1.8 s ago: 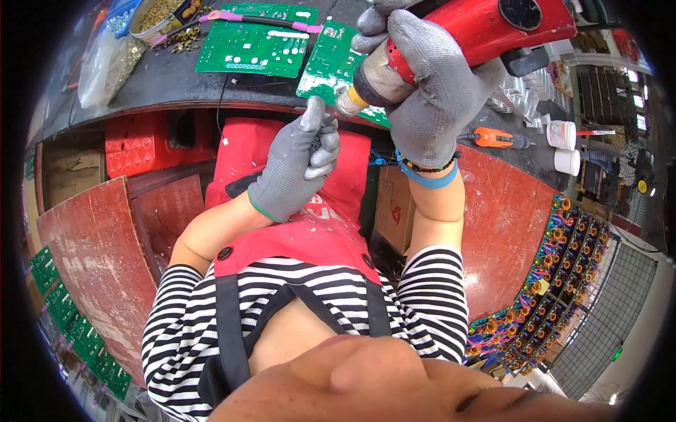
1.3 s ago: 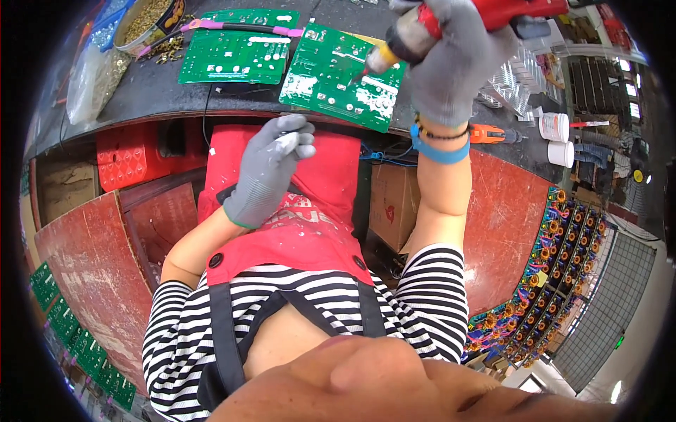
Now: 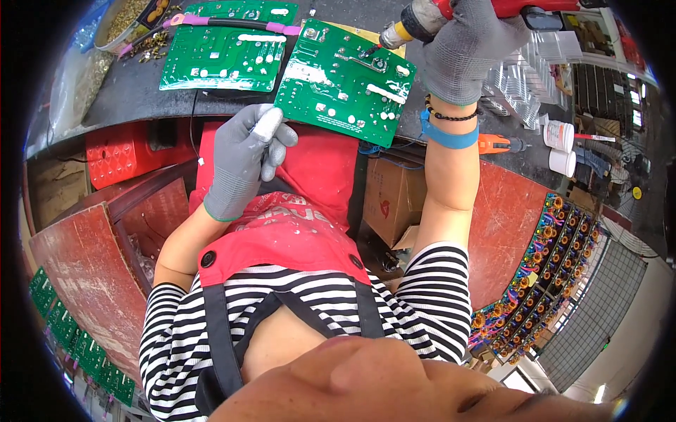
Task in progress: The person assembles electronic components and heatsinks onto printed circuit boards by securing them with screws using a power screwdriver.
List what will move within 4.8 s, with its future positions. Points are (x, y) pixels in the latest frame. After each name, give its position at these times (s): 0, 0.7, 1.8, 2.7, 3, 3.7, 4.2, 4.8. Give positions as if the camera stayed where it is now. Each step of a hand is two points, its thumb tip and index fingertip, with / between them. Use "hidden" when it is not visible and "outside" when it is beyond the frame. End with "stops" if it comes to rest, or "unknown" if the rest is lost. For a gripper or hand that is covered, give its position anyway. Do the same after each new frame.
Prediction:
red power screwdriver: (465, 11) (459, 10) outside outside outside outside outside outside

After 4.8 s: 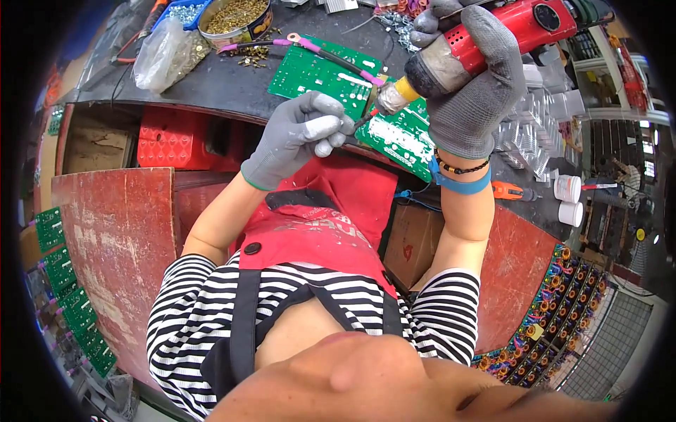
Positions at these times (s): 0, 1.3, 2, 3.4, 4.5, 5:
red power screwdriver: (484, 44) (478, 64) (485, 68) (460, 23) (433, 18) (469, 34)
left hand: (330, 119)/(335, 113) (345, 120)/(362, 128) (349, 126)/(361, 135) (294, 106)/(299, 115) (267, 95)/(270, 99) (274, 111)/(284, 108)
right hand: (483, 13)/outside (468, 32)/(465, 16) (488, 37)/(485, 20) outside outside (453, 6)/(451, 2)

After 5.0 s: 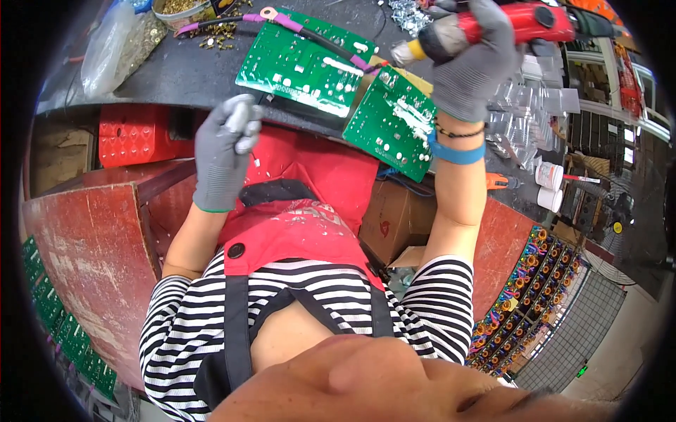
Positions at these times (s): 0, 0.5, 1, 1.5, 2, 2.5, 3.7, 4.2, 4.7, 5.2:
red power screwdriver: (489, 27) (513, 140) (523, 152) (541, 134) (527, 126) (555, 123) outside stops
green circuit board with black and pink cable: (305, 63) (305, 63) (305, 63) (305, 63) (305, 63) (305, 63) (320, 59) (207, 91) (45, 285) (46, 298)
green circuit board with black and pink cable: (393, 123) (393, 123) (393, 123) (393, 123) (393, 123) (393, 123) (398, 137) (386, 163) (279, 220) (218, 243)
left hand: (243, 103)/(254, 98) (355, 154)/(359, 166) (367, 144)/(373, 171) (323, 139)/(334, 138) (333, 122)/(334, 133) (307, 94)/(306, 105) (299, 31)/(302, 24) (194, 116)/(194, 41) unknown
right hand: outside (516, 107)/(511, 66) (522, 123)/(529, 87) (539, 102)/(545, 99) (520, 94)/(529, 91) (539, 98)/(533, 84) (372, 83)/(383, 74) (446, 146)/(449, 147) (328, 211)/(338, 197) (236, 232)/(235, 213)

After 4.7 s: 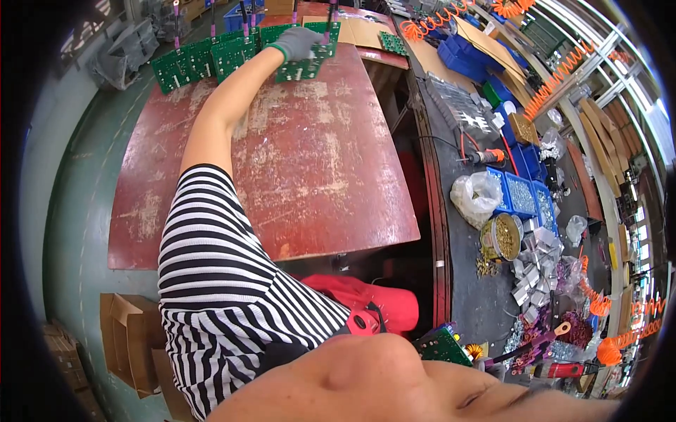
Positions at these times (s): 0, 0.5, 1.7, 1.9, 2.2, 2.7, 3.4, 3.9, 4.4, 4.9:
green circuit board with black and pink cable: (300, 58) (288, 49) (306, 41) (306, 41) hidden hidden hidden hidden hidden hidden
green circuit board with black and pink cable: (444, 349) (435, 323) (337, 55) (330, 55) hidden hidden hidden hidden hidden hidden
left hand: (312, 57)/(323, 42) (305, 37)/(306, 25) (337, 46)/(341, 39) (346, 49)/(348, 41) (493, 247)/(506, 243) (476, 272)/(496, 261) (455, 334)/(473, 335) outside outside outside
right hand: (474, 365)/(477, 366) (466, 334)/(474, 332) (453, 313)/(470, 307) (450, 321)/(468, 319) (464, 331)/(485, 335) unknown

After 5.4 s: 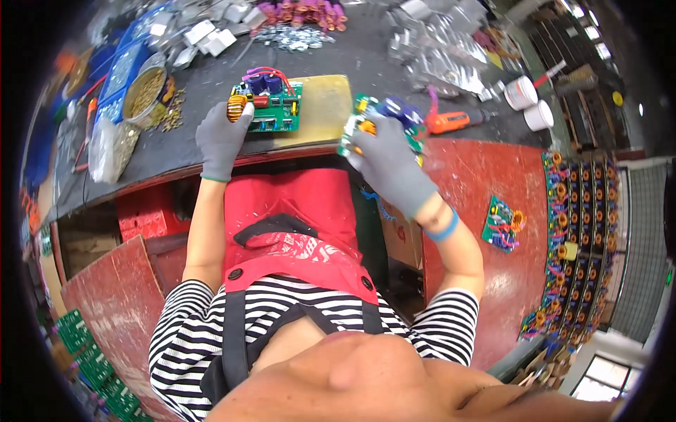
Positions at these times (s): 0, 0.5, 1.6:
green circuit board with copper coil and capacitors: (266, 105) (256, 109) (251, 111)
green circuit board with copper coil and capacitors: (382, 131) (321, 96) (325, 102)
orange and black electric screwdriver: (455, 120) (455, 120) (385, 171)
left hand: (252, 108)/(233, 116) (242, 111)/(225, 118) (290, 24)/(289, 19)
right hand: (356, 156)/(355, 141) (332, 113)/(333, 88) (365, 207)/(369, 177)

